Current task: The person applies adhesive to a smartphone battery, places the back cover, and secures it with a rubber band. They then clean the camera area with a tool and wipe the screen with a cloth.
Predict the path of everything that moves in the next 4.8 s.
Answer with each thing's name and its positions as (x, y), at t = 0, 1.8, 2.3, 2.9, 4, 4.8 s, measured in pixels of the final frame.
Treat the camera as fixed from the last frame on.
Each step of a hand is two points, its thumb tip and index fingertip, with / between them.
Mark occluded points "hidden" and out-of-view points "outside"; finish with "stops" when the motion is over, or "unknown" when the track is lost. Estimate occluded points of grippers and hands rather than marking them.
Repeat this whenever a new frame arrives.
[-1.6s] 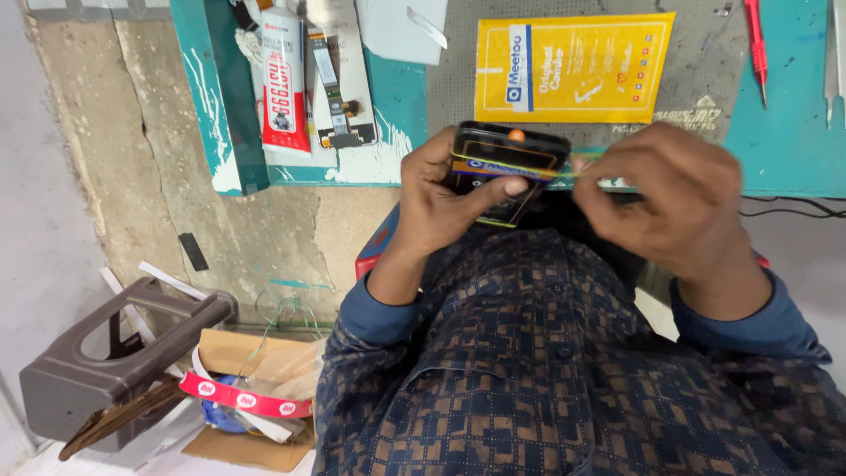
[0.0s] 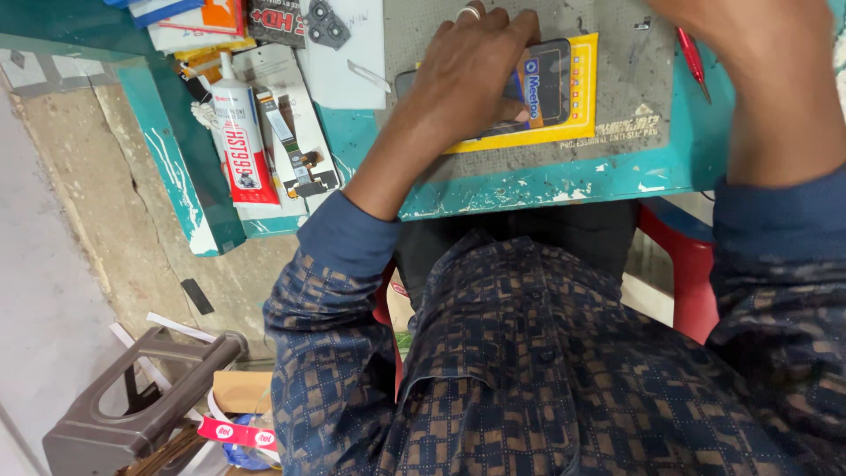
small black SIM tray: hidden hidden hidden (528, 78) (537, 93) (505, 72)
red and white SIM card: hidden hidden (515, 47) (584, 42) hidden (608, 42)
left hand: (521, 110)/(529, 42) outside (507, 65)/(503, 49) (509, 99)/(514, 81) (523, 116)/(520, 99) (496, 91)/(492, 82)

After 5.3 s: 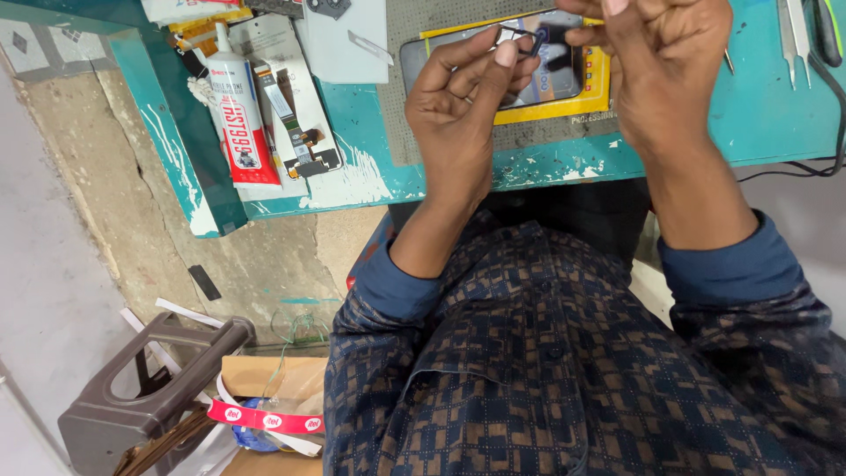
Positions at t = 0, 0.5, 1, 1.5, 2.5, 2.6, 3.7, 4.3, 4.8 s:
black smartphone with printed screen film: (497, 69) (497, 69) (497, 69) (497, 69) (509, 63) (510, 63) (504, 98) stops
small black SIM tray: (516, 38) (538, 41) (545, 48) (554, 48) (632, 11) (633, 11) (575, 79) (569, 78) hidden
red and white SIM card: (615, 4) (558, 41) (556, 49) (558, 49) hidden hidden hidden hidden hidden
left hand: (506, 60)/(500, 41) (524, 69)/(516, 66) (535, 74)/(526, 49) (540, 74)/(542, 54) (509, 95)/(505, 15) (513, 98)/(504, 19) (541, 103)/(526, 83) (553, 100)/(539, 72) (549, 102)/(536, 82)
right hand: (612, 3)/outside (559, 51)/(567, 41) (562, 56)/(576, 28) (561, 50)/(575, 31) (663, 12)/(656, 9) (662, 12)/(658, 8) (606, 83)/(595, 78) (596, 94)/(590, 80) (594, 83)/(589, 75)

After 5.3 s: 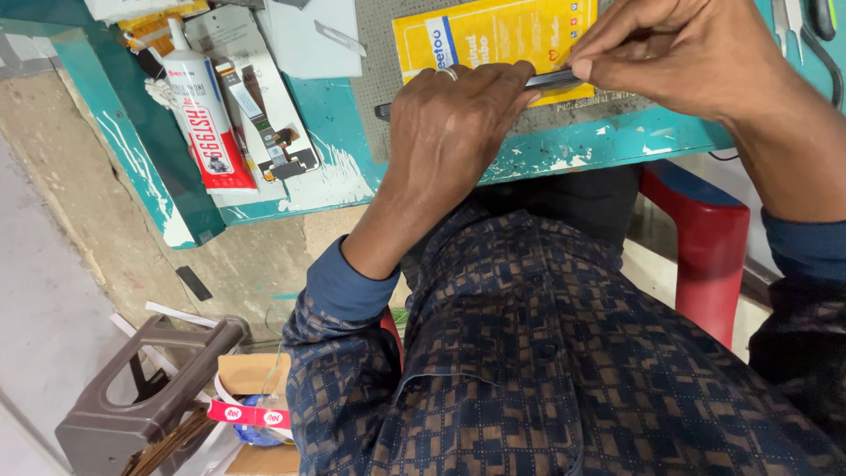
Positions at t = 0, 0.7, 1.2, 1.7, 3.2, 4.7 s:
black smartphone with printed screen film: (484, 93) (485, 94) (504, 69) (474, 103) (513, 126) (482, 84)
yellow rubber band: hidden hidden hidden hidden (507, 117) (609, 35)
left hand: (534, 99)/(522, 67) (536, 100)/(521, 73) (486, 43)/(484, 46) (436, 75)/(472, 77) (511, 120)/(470, 92) (429, 17)/(473, 13)
right hand: (583, 68)/(579, 57) (548, 74)/(576, 63) unknown

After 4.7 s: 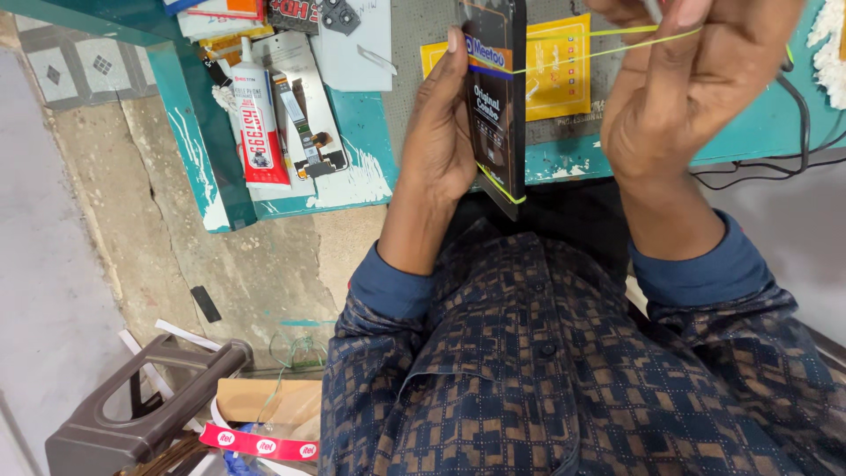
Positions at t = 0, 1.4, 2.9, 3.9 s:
black smartphone with printed screen film: (493, 99) (497, 145) (480, 107) (500, 157)
yellow rubber band: (595, 48) (494, 136) (539, 88) (512, 144)
left hand: (451, 42)/(487, 42) (515, 132)/(485, 102) (454, 52)/(473, 49) (509, 133)/(504, 102)
right hand: outside (507, 162)/(509, 125) (530, 107)/(614, 115) (526, 116)/(607, 130)

